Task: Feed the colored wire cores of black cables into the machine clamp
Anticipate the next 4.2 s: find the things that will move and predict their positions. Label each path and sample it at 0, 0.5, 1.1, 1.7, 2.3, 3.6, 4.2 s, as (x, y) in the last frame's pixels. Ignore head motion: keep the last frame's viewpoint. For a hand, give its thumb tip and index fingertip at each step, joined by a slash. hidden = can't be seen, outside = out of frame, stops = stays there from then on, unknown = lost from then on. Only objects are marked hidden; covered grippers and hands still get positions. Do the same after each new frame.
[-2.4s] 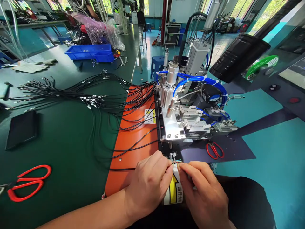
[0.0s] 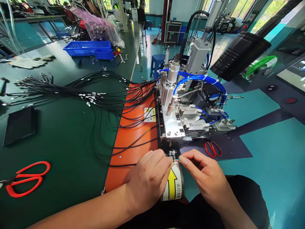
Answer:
left hand: (170, 165)/(171, 168) (164, 162)/(173, 154) (163, 159)/(171, 154) (164, 159)/(171, 154) (164, 160)/(171, 156) (165, 159)/(171, 155) (160, 162)/(166, 157)
right hand: (182, 159)/(180, 161) (180, 151)/(178, 155) (179, 149)/(176, 153) (178, 148)/(176, 153) (178, 153)/(175, 160) (178, 148)/(175, 150) (178, 148)/(178, 154)

